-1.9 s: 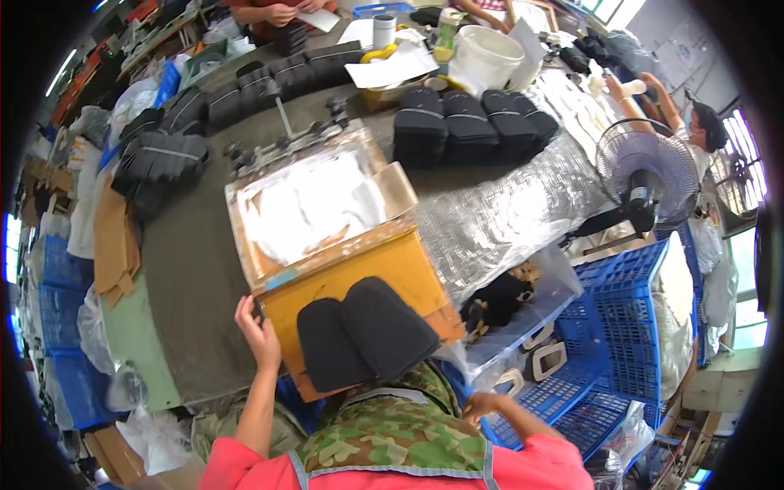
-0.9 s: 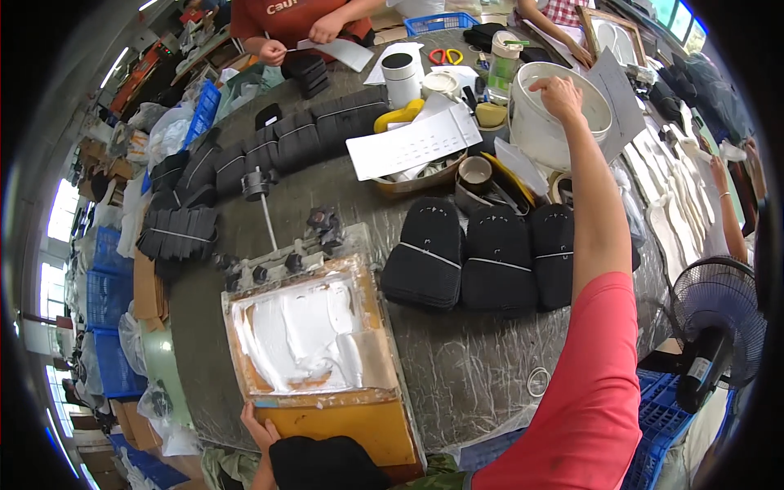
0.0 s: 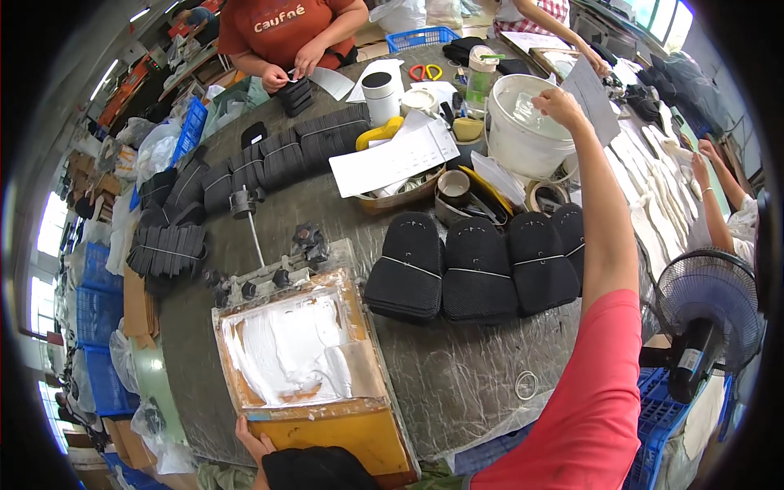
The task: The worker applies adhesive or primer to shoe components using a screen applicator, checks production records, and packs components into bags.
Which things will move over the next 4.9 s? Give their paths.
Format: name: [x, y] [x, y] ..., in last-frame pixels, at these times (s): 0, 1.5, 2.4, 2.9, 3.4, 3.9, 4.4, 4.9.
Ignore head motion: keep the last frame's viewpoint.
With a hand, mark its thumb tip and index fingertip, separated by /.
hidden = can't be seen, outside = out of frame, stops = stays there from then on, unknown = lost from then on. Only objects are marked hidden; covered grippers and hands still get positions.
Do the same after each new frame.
wooden squeegee: [359, 370] [359, 370] [359, 370] [359, 370] [359, 370] [359, 370] [321, 337] [293, 287]
small clear plastic cup: [527, 108] [303, 326] hidden hidden hidden hidden hidden hidden
left hand: [259, 435]/[241, 417] [263, 431]/[244, 414] [262, 430]/[245, 412] [261, 432]/[245, 415] [260, 431]/[244, 413] [260, 431]/[243, 412] [249, 414]/[235, 399] [257, 411]/[240, 398]
right hand: [532, 102]/[538, 107] [316, 330]/[320, 317] [274, 332]/[272, 330] [514, 110]/[523, 108] [552, 104]/[555, 96] [444, 404]/[455, 388] [340, 332]/[360, 314] [316, 285]/[327, 267]

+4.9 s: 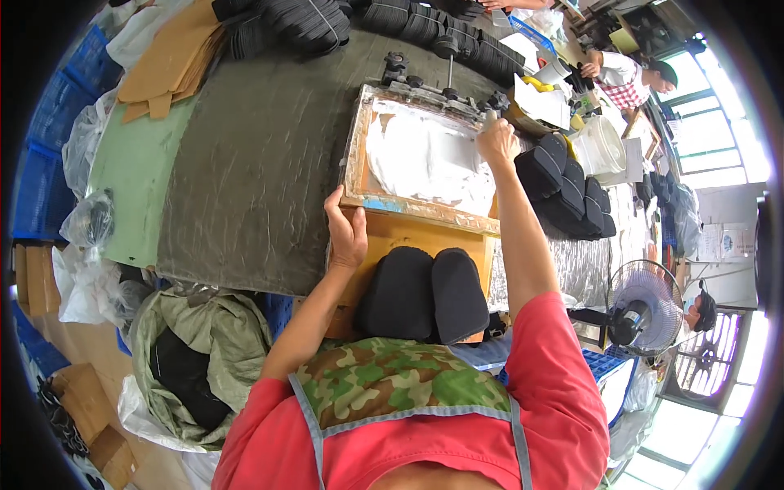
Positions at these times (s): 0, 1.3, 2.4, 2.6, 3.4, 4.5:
wooden squeegee: [488, 121] [399, 101] [496, 186] [501, 198] [492, 207] hidden
cardboard sheet with handwritten numbers: hidden hidden [188, 124] [188, 124] [206, 110] [430, 102]
left hand: [352, 209]/[336, 188] [349, 210]/[339, 188] [210, 185]/[193, 174] [177, 156]/[169, 158] [159, 78]/[184, 47] unknown
right hand: [484, 131]/[495, 127] [402, 109]/[391, 100] [499, 192]/[516, 184] [504, 202]/[521, 200] [478, 151]/[493, 113] [536, 180]/[532, 165]

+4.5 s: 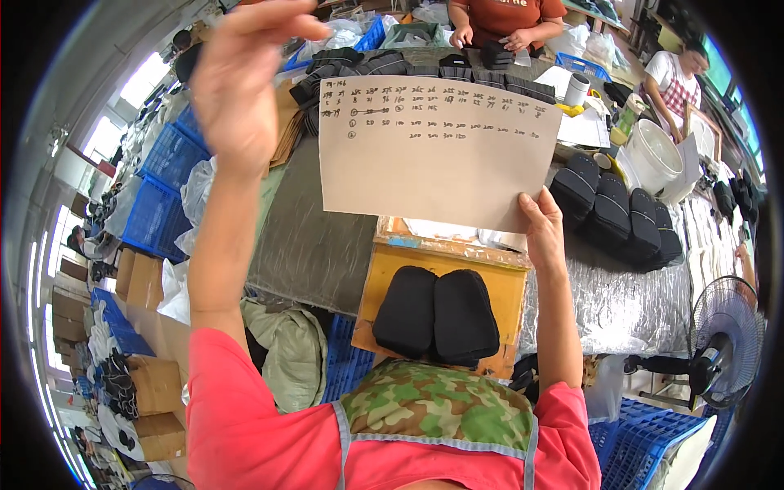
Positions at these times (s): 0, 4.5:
cardboard sheet with handwritten numbers: [435, 149] [615, 213]
left hand: [261, 66]/[288, 6] [124, 338]/[105, 250]
right hand: [524, 194]/[520, 181] [643, 305]/[651, 290]

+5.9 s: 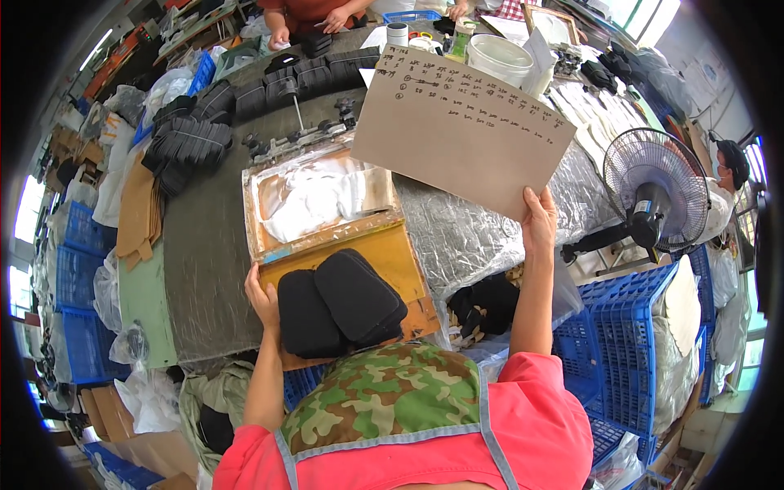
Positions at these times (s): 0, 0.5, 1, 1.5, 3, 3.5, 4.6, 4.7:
cardboard sheet with handwritten numbers: [463, 129] [459, 128] [456, 131] [459, 134] [462, 139] [460, 138] [473, 142] [473, 142]

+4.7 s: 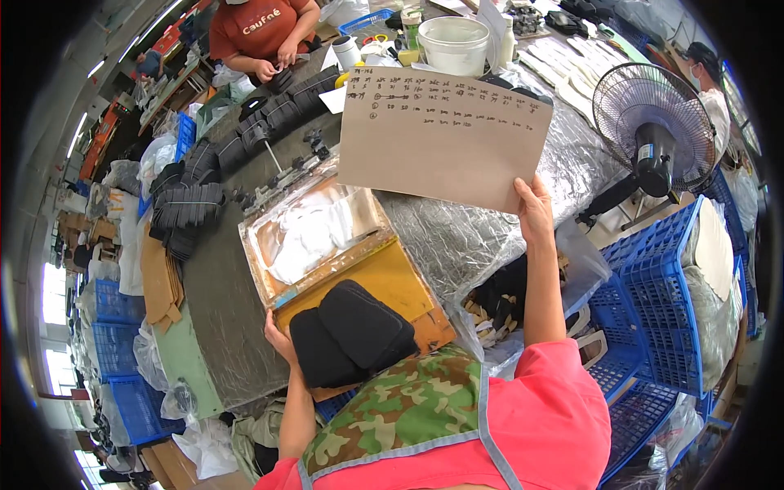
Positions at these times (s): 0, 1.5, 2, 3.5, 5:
cardboard sheet with handwritten numbers: [442, 137] [436, 137] [428, 137] [435, 25] [425, 43]
right hand: [518, 179]/[515, 163] [508, 177]/[506, 162] [501, 174]/[499, 161] [476, 43]/[475, 33] [451, 67]/[459, 65]

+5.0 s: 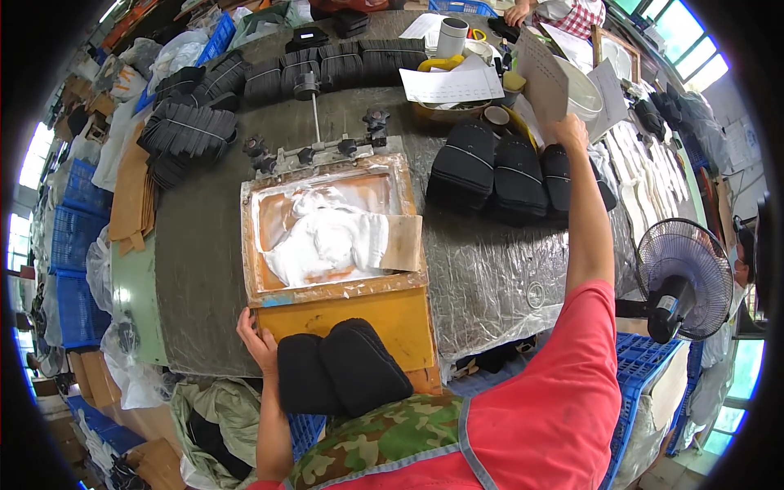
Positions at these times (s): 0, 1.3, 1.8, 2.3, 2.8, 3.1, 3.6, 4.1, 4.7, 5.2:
cardboard sheet with handwritten numbers: [543, 81] [517, 120] hidden hidden hidden hidden hidden hidden hidden hidden
white woven sack: hidden outside outside outside outside outside [220, 473] [221, 468] [215, 472] [215, 472]
tied bundle of black shoe pieces: hidden hidden hidden hidden hidden hidden hidden [235, 459] [242, 461] [209, 454]
left hand: [260, 328]/[246, 309] [271, 320]/[252, 298] [224, 461]/[207, 466] [261, 479]/[258, 480] [261, 459]/[253, 456] [262, 475]/[259, 464] outside outside [239, 461]/[240, 461] [210, 456]/[209, 450]
right hand: [554, 121]/[561, 122] [487, 292]/[474, 280] [284, 408]/[267, 377] [227, 415]/[222, 393] [229, 411]/[225, 393] [216, 417]/[208, 405] outside [248, 470]/[254, 467] [240, 472]/[233, 459] [209, 462]/[198, 461]

